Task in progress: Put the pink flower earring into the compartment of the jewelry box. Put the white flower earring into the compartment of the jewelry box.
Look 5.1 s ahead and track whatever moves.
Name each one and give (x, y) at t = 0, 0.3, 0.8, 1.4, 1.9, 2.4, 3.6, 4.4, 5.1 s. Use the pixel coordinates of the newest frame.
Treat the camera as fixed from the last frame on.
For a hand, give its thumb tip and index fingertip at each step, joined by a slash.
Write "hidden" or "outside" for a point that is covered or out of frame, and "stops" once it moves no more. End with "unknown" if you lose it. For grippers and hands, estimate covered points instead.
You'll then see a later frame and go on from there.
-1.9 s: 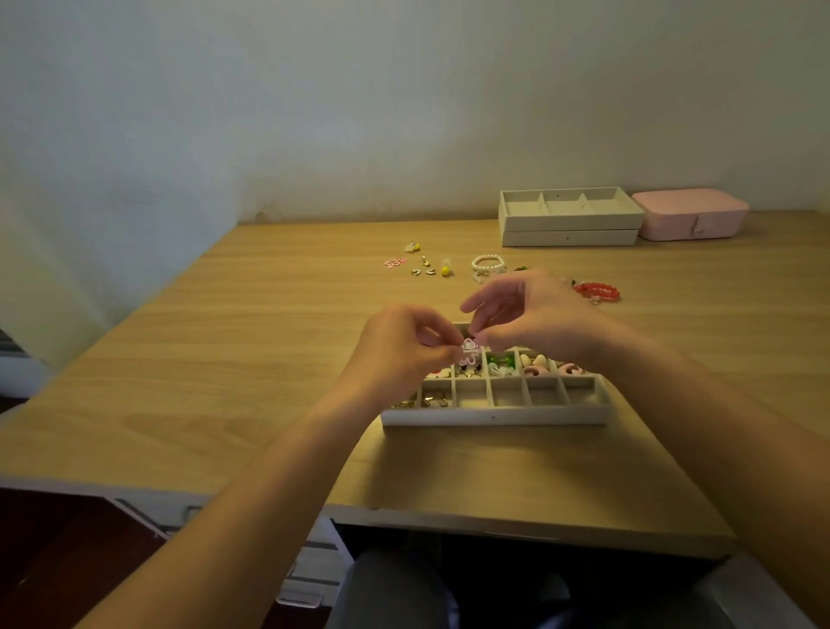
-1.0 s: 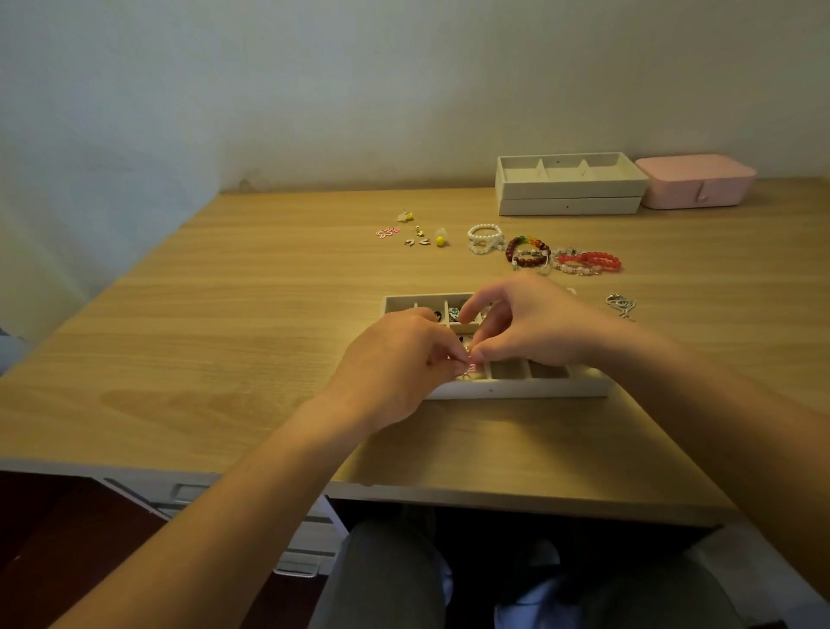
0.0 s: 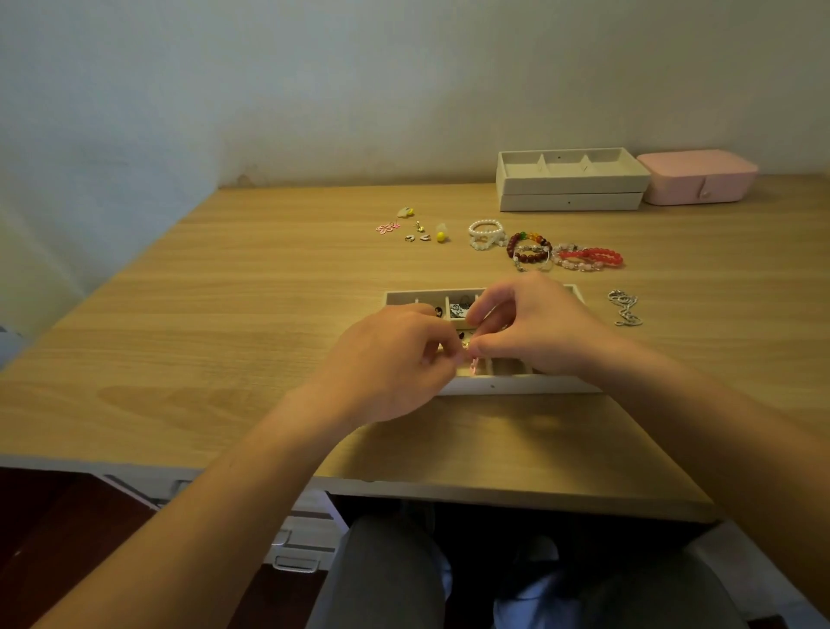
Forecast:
pink flower earring: (386, 227) (386, 227) (386, 227) (386, 227) (386, 227) (386, 227) (389, 224) (405, 243) (432, 277)
left hand: (458, 349)/(465, 360) (450, 358)/(474, 363) (456, 369)/(489, 363) (466, 377)/(480, 367) (460, 376)/(480, 368) (430, 343)/(448, 351) (390, 226)/(389, 209) (410, 244)/(412, 233) (441, 264)/(436, 253)
right hand: (462, 349)/(463, 324) (457, 350)/(457, 325) (467, 356)/(464, 333) (472, 362)/(463, 343) (469, 358)/(466, 358) (479, 340)/(460, 358) (441, 219)/(426, 225) (422, 237)/(416, 227) (436, 261)/(437, 259)

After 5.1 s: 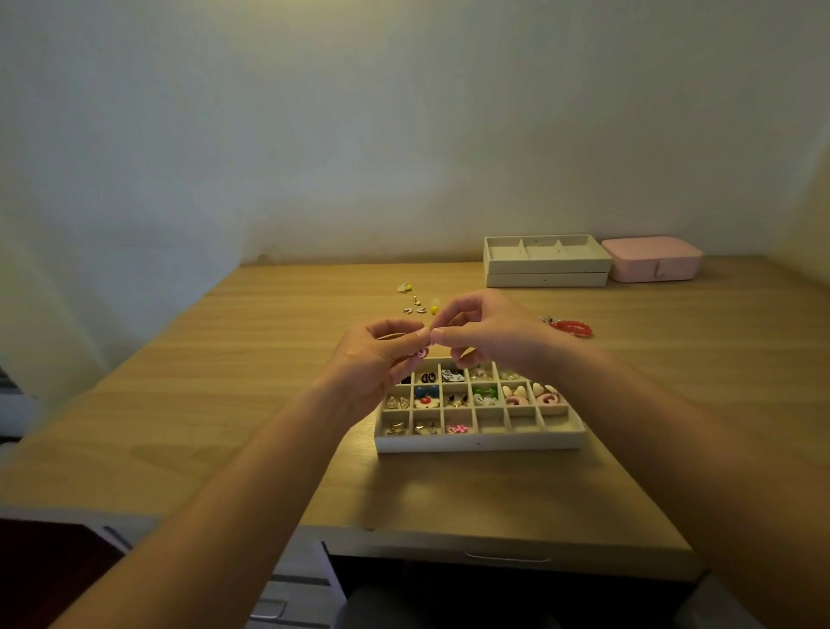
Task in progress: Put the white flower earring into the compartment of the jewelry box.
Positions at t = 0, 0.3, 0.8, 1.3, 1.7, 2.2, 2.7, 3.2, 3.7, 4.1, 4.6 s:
pink flower earring: (423, 350) (429, 359) (440, 369) (454, 375) (458, 383) (456, 402) (469, 388) (475, 385) (462, 414) (458, 421) (455, 425)
left hand: (431, 339)/(427, 329) (434, 351)/(429, 340) (444, 366)/(440, 352) (455, 376)/(455, 369) (455, 384)/(459, 374) (449, 404)/(455, 396) (452, 404)/(456, 404) (466, 413)/(458, 423) (452, 400)/(453, 414) (447, 397)/(443, 421) (448, 397)/(434, 423)
right hand: (427, 336)/(428, 334) (436, 355)/(430, 349) (446, 346)/(443, 349) (454, 356)/(451, 356) (459, 361)/(458, 355) (458, 381)/(447, 379) (470, 382)/(462, 371) (473, 385)/(467, 373) (466, 408)/(463, 398) (466, 423)/(461, 414) (459, 420)/(452, 410)

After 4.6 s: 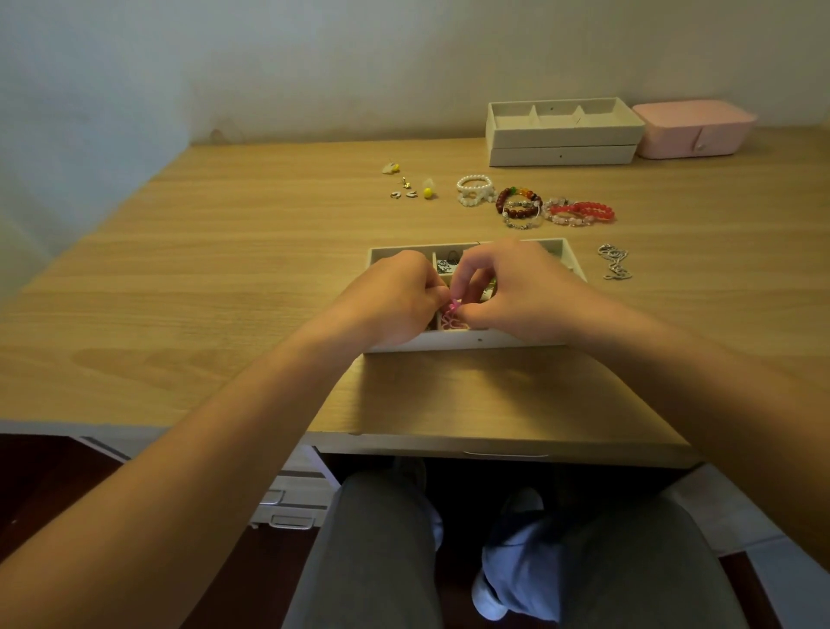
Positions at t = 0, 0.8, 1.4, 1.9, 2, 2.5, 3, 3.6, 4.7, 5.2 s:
left hand: (446, 289)/(429, 318) (445, 290)/(440, 312) (447, 292)/(445, 310) (449, 293)/(451, 305) (450, 296)/(453, 305) (449, 304)/(452, 296) (453, 317)/(455, 314) (442, 317)/(444, 307) (444, 293)/(440, 311) (450, 292)/(437, 309)
right hand: (458, 314)/(451, 303) (468, 315)/(462, 313) (459, 314)/(455, 314) (457, 308)/(462, 314) (456, 306)/(462, 315) (470, 297)/(471, 312) (465, 306)/(457, 310) (461, 303)/(459, 302) (469, 307)/(460, 315) (446, 311)/(446, 311)

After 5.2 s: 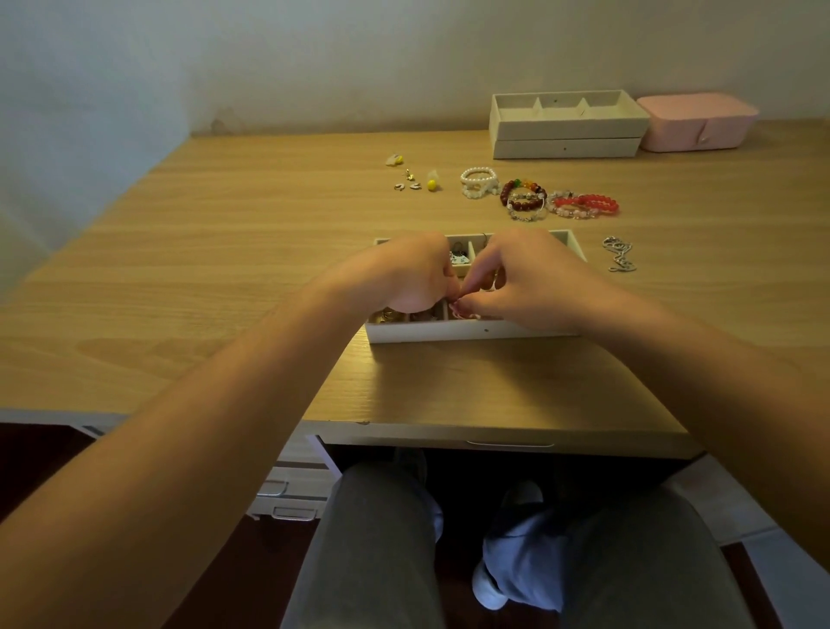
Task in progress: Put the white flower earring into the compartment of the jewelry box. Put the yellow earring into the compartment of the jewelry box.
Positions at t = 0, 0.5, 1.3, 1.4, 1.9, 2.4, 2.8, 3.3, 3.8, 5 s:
white and gold earring: (398, 187) (398, 187) (398, 187) (398, 187) (398, 187) (398, 187) (398, 187) (398, 187) (398, 187) (441, 151)
left hand: (456, 283)/(443, 300) (429, 276)/(450, 284) (440, 305)/(474, 310) (439, 303)/(473, 310) (430, 296)/(457, 305) (442, 298)/(462, 307) (441, 299)/(461, 306) (408, 272)/(424, 269) (395, 209)/(398, 200) (438, 154)/(451, 137)
right hand: (453, 302)/(452, 302) (454, 298)/(442, 307) (448, 293)/(455, 301) (446, 290)/(456, 298) (466, 273)/(472, 286) (461, 298)/(472, 297) (473, 290)/(473, 295) (477, 265)/(486, 279) (483, 190)/(465, 198) (444, 145)/(440, 135)

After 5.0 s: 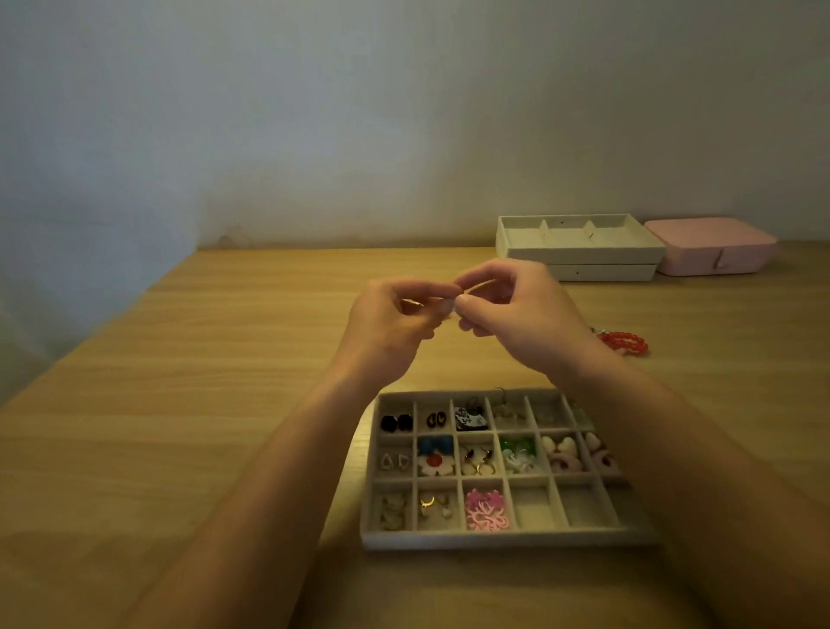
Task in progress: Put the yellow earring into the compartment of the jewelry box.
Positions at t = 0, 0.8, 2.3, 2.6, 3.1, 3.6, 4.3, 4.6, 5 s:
white and gold earring: (453, 306) (490, 374) (510, 486) stops
left hand: (449, 305)/(464, 290) (480, 352)/(481, 343) (487, 455)/(479, 450) (488, 447)/(491, 446) (504, 456)/(528, 480) (504, 453)/(526, 480) (437, 366)/(459, 380) (394, 345)/(408, 352) (425, 306)/(428, 299)
right hand: (455, 296)/(451, 286) (494, 370)/(491, 365) (497, 471)/(500, 471) (504, 433)/(500, 438) (532, 439)/(509, 457) (529, 455)/(495, 475) (508, 408)/(486, 431) (476, 320)/(453, 329) (465, 284)/(442, 284)

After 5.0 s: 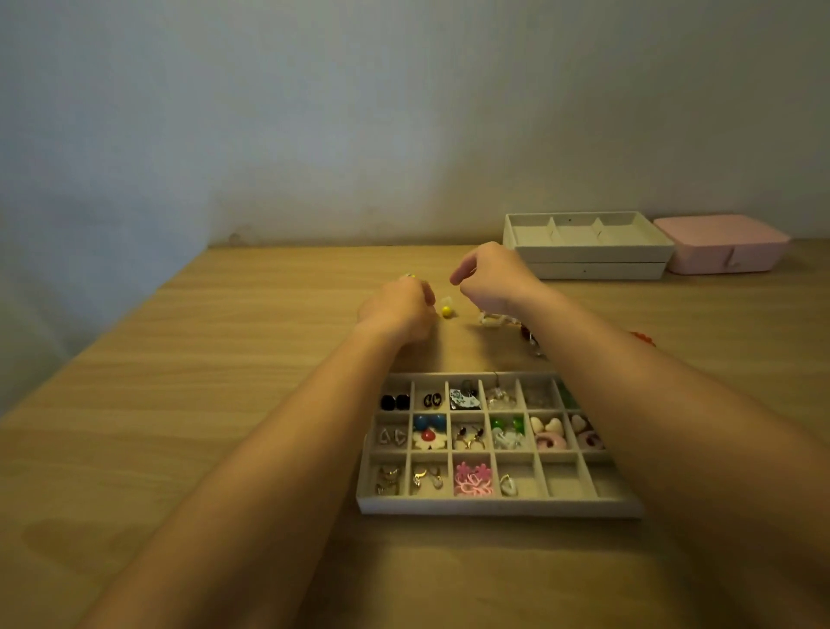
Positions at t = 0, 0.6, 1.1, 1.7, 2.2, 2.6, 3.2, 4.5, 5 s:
white and gold earring: hidden hidden hidden (527, 350) (528, 412) (526, 480) stops
left hand: (432, 305)/(435, 298) (416, 309)/(417, 308) (468, 317)/(474, 319) (521, 367)/(516, 344) (501, 399)/(508, 393) (468, 454)/(511, 474) (471, 456)/(509, 466) (495, 474)/(525, 474) (390, 327)/(406, 329)
right hand: (471, 284)/(449, 284) (459, 283)/(444, 289) (470, 315)/(467, 314) (531, 338)/(516, 336) (525, 408)/(520, 408) (512, 471)/(512, 471) (516, 441)/(510, 451) (537, 445)/(509, 472) (474, 299)/(456, 298)

